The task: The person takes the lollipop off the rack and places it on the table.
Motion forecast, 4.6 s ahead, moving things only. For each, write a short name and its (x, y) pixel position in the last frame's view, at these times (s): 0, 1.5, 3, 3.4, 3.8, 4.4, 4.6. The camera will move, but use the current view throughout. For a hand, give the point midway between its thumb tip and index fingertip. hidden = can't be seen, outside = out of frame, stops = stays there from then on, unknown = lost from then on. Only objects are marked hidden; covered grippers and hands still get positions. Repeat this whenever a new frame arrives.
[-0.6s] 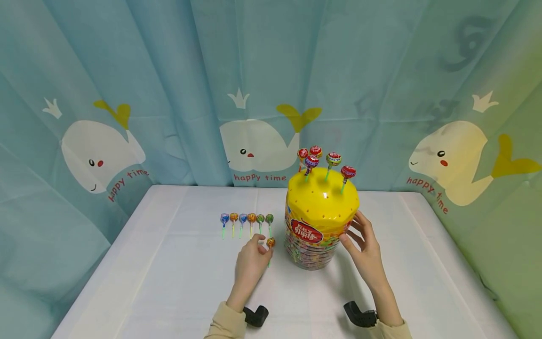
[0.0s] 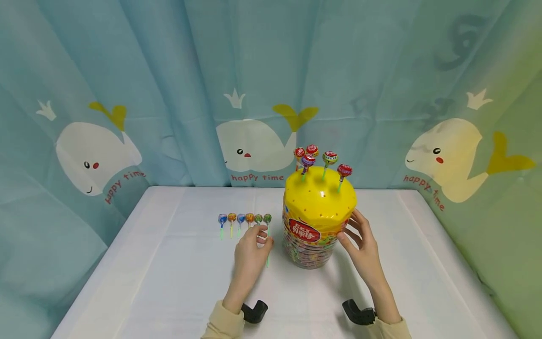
purple lollipop: (307, 161) (307, 161) (308, 161) (306, 160) (304, 158) (296, 163) (288, 170)
left hand: (269, 234) (283, 181) (306, 167) (304, 165) (303, 164) (294, 170) (287, 176)

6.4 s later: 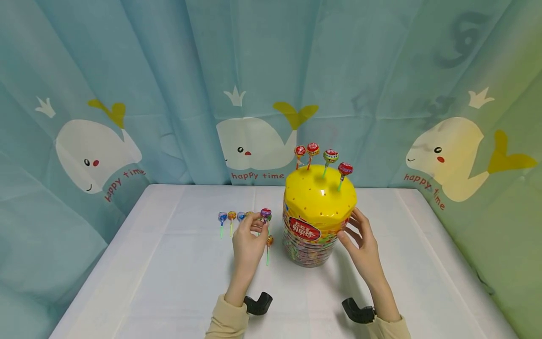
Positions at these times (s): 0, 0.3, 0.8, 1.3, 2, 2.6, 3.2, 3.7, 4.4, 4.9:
purple lollipop: (266, 215) (265, 219) (262, 226) (260, 233) (259, 240) stops
left hand: (264, 221) (263, 226) (261, 234) (258, 242) (258, 247) (257, 247) (257, 237) (261, 229) (273, 205) (282, 188)

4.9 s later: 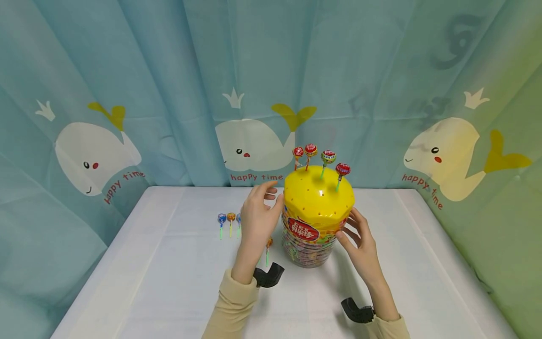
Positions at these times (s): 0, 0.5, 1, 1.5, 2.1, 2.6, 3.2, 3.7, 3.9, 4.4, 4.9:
green lollipop: (329, 157) (329, 157) (329, 157) (329, 157) (328, 158) (328, 157) (329, 153) (325, 154) (319, 158) (303, 167) (290, 181)
left hand: (280, 189) (287, 178) (306, 168) (323, 165) (325, 164) (325, 163) (325, 160) (320, 162) (315, 165) (301, 176) (287, 189)

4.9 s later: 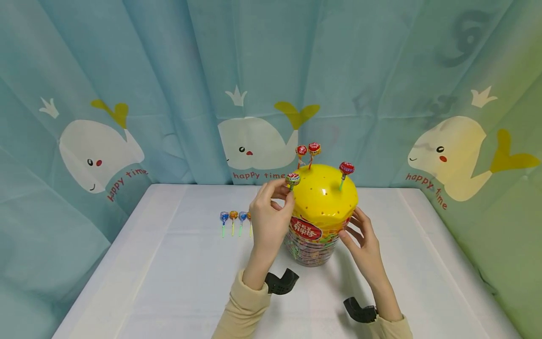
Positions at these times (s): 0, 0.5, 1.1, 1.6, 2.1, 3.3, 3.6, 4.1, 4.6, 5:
green lollipop: (293, 180) (282, 194) (272, 209) (263, 215) (254, 222) (250, 237) stops
left hand: (290, 188) (280, 203) (270, 218) (261, 223) (251, 229) (248, 245) (249, 246) (249, 247) (247, 245) (247, 237)

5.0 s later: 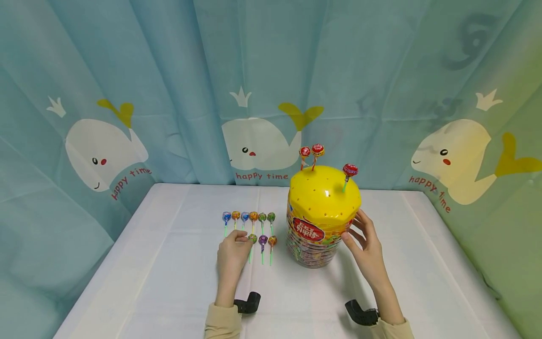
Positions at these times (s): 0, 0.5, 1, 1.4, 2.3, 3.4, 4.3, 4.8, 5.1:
left hand: (249, 238) (254, 230) (258, 224) (264, 213) (289, 187) (333, 175) (349, 174) stops

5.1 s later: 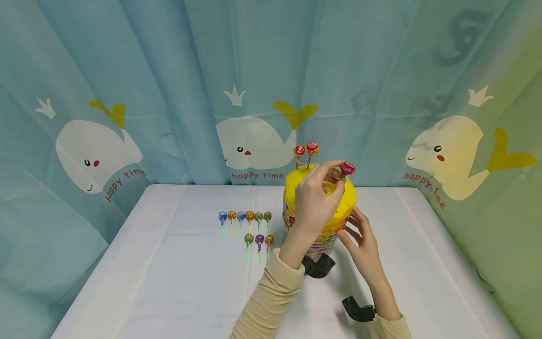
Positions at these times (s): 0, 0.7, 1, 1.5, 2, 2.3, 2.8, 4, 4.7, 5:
dark red lollipop: (347, 169) (339, 167) (326, 173) (305, 184) (286, 200) (275, 208) (257, 217) (238, 234) stops
left hand: (345, 171) (338, 170) (326, 177) (305, 189) (285, 204) (273, 212) (255, 221) (235, 239) stops

